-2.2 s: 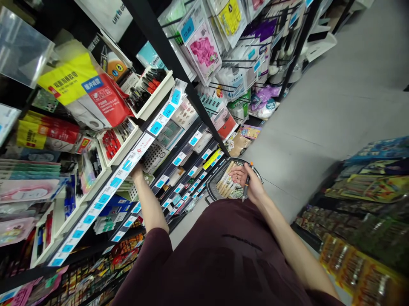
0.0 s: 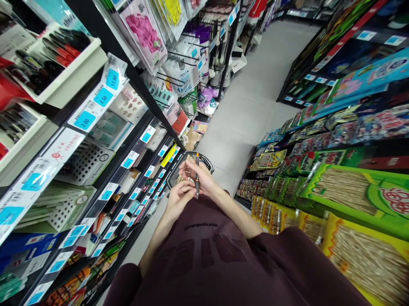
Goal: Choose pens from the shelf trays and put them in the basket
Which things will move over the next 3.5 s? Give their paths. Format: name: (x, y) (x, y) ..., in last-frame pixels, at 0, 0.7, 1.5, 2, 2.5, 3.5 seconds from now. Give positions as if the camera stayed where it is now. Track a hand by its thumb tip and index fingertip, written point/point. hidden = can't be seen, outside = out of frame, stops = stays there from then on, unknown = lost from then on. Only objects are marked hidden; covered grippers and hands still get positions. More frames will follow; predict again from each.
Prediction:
dark pen with orange end: (197, 180) (194, 176) (190, 173) (190, 178) (190, 180) (90, 201)
left hand: (196, 190)/(194, 187) (196, 192)/(190, 186) (196, 190)/(187, 187) (193, 190)/(183, 189) (193, 192)/(183, 190) (97, 193)/(84, 194)
right hand: (187, 161)/(181, 169) (192, 154)/(182, 162) (191, 154)/(178, 159) (187, 160)/(176, 161) (187, 164)/(176, 163) (167, 186)/(163, 178)

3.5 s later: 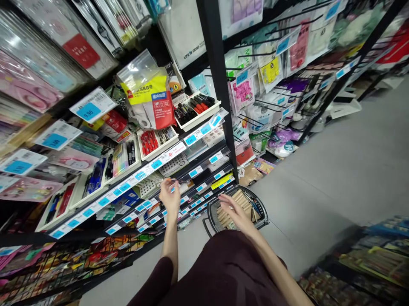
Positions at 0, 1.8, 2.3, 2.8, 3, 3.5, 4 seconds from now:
left hand: (177, 182)/(170, 179) (157, 164)/(159, 162) unknown
right hand: (223, 204)/(220, 195) (233, 210)/(229, 209) (243, 205)/(238, 204) (260, 203)/(256, 201) (271, 212)/(269, 211) (260, 215)/(259, 216) (251, 223)/(251, 222)

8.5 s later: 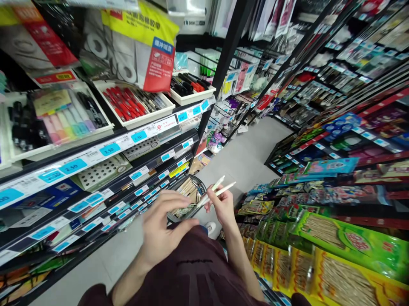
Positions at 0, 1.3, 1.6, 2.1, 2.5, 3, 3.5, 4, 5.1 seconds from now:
white pen: (213, 189) (210, 220) (210, 220) (210, 221) (210, 223) (213, 222) (213, 221) (211, 219) (199, 217)
white pen: (219, 193) (211, 219) (211, 220) (212, 221) (211, 222) (214, 223) (214, 222) (212, 220) (200, 218)
left hand: (197, 216)/(191, 206) (197, 244)/(198, 237) (197, 247)/(197, 240) (197, 249)/(197, 241) (195, 251)/(195, 243) (196, 253)/(195, 241) (195, 248)/(194, 239) (196, 251)/(196, 241) (192, 235)/(193, 233)
right hand: (208, 190)/(207, 191) (216, 205)/(215, 216) (216, 206)/(213, 216) (216, 207)/(214, 217) (214, 210)/(214, 220) (219, 205)/(218, 216) (220, 205)/(221, 214) (221, 201)/(214, 212) (202, 209)/(198, 214)

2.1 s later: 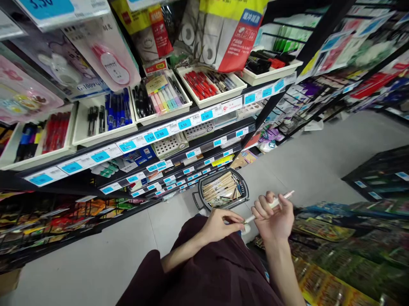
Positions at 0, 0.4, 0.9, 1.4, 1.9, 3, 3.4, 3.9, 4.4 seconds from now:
white pen: (268, 207) (267, 209) (270, 209) (270, 209) (268, 206) (253, 200) (240, 201) (215, 199) (154, 166)
white pen: (270, 207) (268, 209) (271, 211) (272, 210) (269, 208) (255, 202) (250, 199) (228, 206) (240, 208)
left hand: (247, 227)/(247, 222) (245, 229)/(244, 223) (245, 231)/(245, 222) (245, 226)/(244, 219) (245, 230)/(245, 222) (242, 215)/(243, 214) (235, 213)/(234, 205) (214, 200)/(214, 195) (160, 163)/(157, 160)
right hand: (278, 195)/(273, 205) (276, 197)/(273, 207) (282, 195)/(279, 205) (283, 195)/(282, 205) (285, 191)/(274, 200) (260, 193)/(254, 196) (243, 200)/(242, 200) (221, 207)/(218, 205) (230, 205)/(228, 206)

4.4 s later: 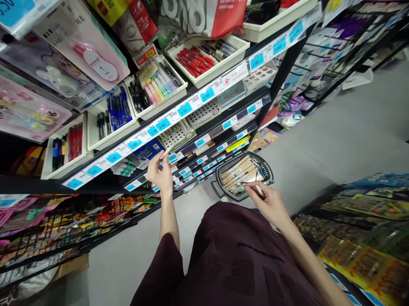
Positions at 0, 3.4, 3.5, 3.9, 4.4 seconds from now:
white pen: (259, 190) (266, 189) (266, 189) (258, 181) (248, 192)
right hand: (247, 188)/(245, 189) (254, 186)/(251, 189) (255, 186)/(251, 189) (257, 186)/(248, 191) (245, 197)/(242, 201)

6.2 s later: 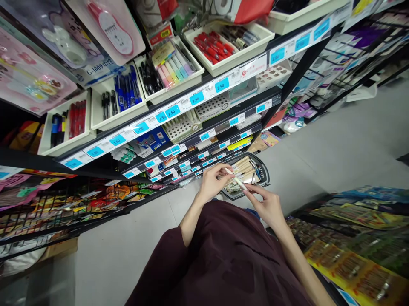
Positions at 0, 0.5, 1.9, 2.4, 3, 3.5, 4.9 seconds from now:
white pen: (237, 180) (212, 162) (183, 127) hidden hidden hidden hidden
left hand: (234, 175)/(234, 169) (208, 160)/(204, 155) (184, 127)/(185, 124) (186, 115)/(185, 115) (184, 113)/(184, 115) (188, 116)/(185, 114) (241, 203)/(241, 202)
right hand: (245, 191)/(242, 186) (247, 187)/(244, 186) (241, 191)/(238, 191) (240, 193)/(237, 192) (242, 192)/(239, 191) (251, 189)/(245, 189) (266, 205)/(263, 205)

